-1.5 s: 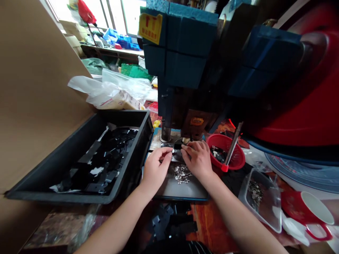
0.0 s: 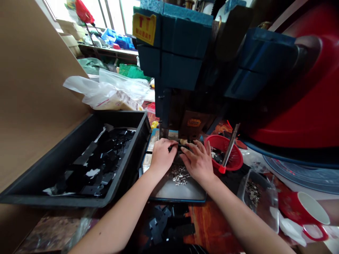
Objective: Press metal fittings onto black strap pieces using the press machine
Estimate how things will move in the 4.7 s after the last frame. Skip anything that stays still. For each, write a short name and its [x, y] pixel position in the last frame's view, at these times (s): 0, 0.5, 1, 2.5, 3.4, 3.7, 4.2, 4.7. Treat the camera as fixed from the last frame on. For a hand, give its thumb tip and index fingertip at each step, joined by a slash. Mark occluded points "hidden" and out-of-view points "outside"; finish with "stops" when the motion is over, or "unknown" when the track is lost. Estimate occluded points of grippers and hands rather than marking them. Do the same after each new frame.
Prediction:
black strap piece: hidden hidden hidden [167, 188] [174, 174] [172, 175] [170, 172] [170, 175]
flat metal fitting: [173, 147] [174, 146] [162, 157] hidden hidden hidden hidden hidden
left hand: [176, 145]/[178, 144] [175, 145]/[179, 143] [164, 159]/[166, 155] [167, 192]/[169, 189] [172, 175]/[170, 160] [171, 174]/[169, 161] [168, 172]/[168, 161] [168, 177]/[170, 161]
right hand: [182, 155]/[181, 149] [182, 152]/[180, 150] [228, 171]/[213, 168] [192, 145]/[191, 147] [194, 175]/[192, 177] [192, 157]/[190, 159] [186, 152]/[180, 149] [180, 172]/[169, 167]

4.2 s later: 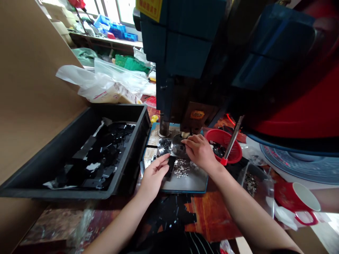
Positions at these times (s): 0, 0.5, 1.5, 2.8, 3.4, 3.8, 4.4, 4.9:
black strap piece: [171, 165] [171, 168] [176, 169] [181, 141] [181, 141] [181, 141] [177, 141] [181, 140]
left hand: [169, 165]/[169, 155] [170, 170]/[171, 155] [169, 167]/[173, 159] [168, 174]/[170, 163] [160, 193]/[168, 189] [158, 186]/[164, 181] [170, 147]/[171, 143] [177, 140]/[178, 138]
right hand: [187, 146]/[180, 142] [181, 165]/[170, 160] [183, 169]/[179, 165] [202, 164]/[199, 162] [198, 188]/[196, 176] [198, 190]/[193, 188] [182, 143]/[180, 142] [185, 148]/[183, 141]

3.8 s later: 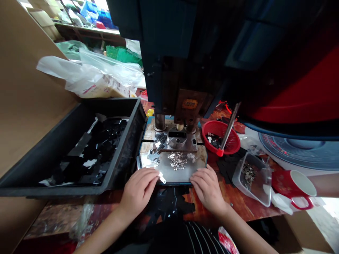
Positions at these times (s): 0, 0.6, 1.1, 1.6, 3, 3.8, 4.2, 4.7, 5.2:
flat metal fitting: [162, 178] [159, 178] [159, 178] [159, 178] hidden hidden [161, 169] stops
left hand: [154, 179]/[160, 174] [165, 140]/[166, 137] [172, 133]/[174, 131] [172, 133]/[173, 131] [157, 184]/[162, 181] [159, 166]/[162, 159] [158, 173]/[165, 168] [157, 197]/[165, 189] [162, 210]/[168, 204]
right hand: [195, 181]/[190, 180] [177, 136]/[176, 136] [181, 141]/[179, 134] [177, 143]/[177, 135] [187, 132]/[188, 135] [186, 168]/[184, 169] [186, 146]/[184, 148] [183, 144]/[179, 136] [192, 175]/[186, 171]

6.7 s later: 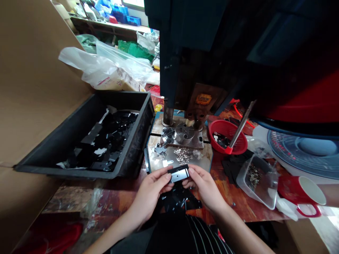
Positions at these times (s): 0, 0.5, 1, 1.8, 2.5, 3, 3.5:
black strap piece: [178, 169] [181, 169] [181, 171] [179, 173] [181, 173] [181, 172] [179, 182]
black strap piece: [180, 176] [182, 179] [182, 182] [179, 183] [180, 182] [179, 183] hidden
left hand: [172, 174]/[172, 167] [175, 181]/[173, 164] [175, 183]/[173, 165] [170, 182]/[171, 167] [170, 183]/[172, 171] [169, 182]/[169, 173] [171, 181]/[175, 176]
right hand: [188, 169]/[182, 168] [191, 167]/[184, 168] [191, 167]/[186, 166] [189, 174]/[187, 172] [191, 173]/[189, 165] [191, 173]/[189, 164] [232, 177]/[230, 170]

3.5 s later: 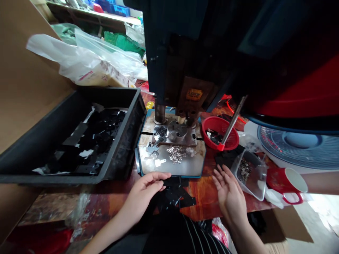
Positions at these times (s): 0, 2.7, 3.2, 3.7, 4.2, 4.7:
black strap piece: [172, 181] [167, 182] [164, 179] [169, 177] [170, 179] [171, 163]
left hand: [164, 181]/[167, 176] [160, 181]/[163, 175] [154, 178]/[158, 169] [160, 177]/[165, 170] [161, 186]/[161, 169] [165, 164]/[167, 159]

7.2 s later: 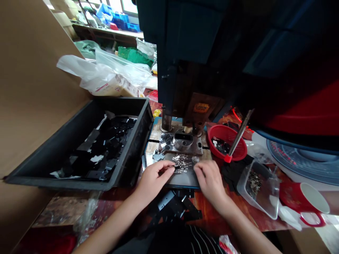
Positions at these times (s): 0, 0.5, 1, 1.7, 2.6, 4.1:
flat metal fitting: [175, 167] [175, 150] [176, 134] [175, 133] [159, 163] hidden
left hand: [172, 169]/[175, 166] [170, 165]/[172, 162] [178, 133]/[180, 132] [177, 133]/[180, 130] [161, 164]/[164, 158] [167, 162]/[171, 158]
right hand: [196, 167]/[194, 168] [184, 138]/[183, 138] [190, 143]/[187, 136] [184, 144]/[183, 137] [228, 157]/[211, 154] [190, 143]/[187, 145]

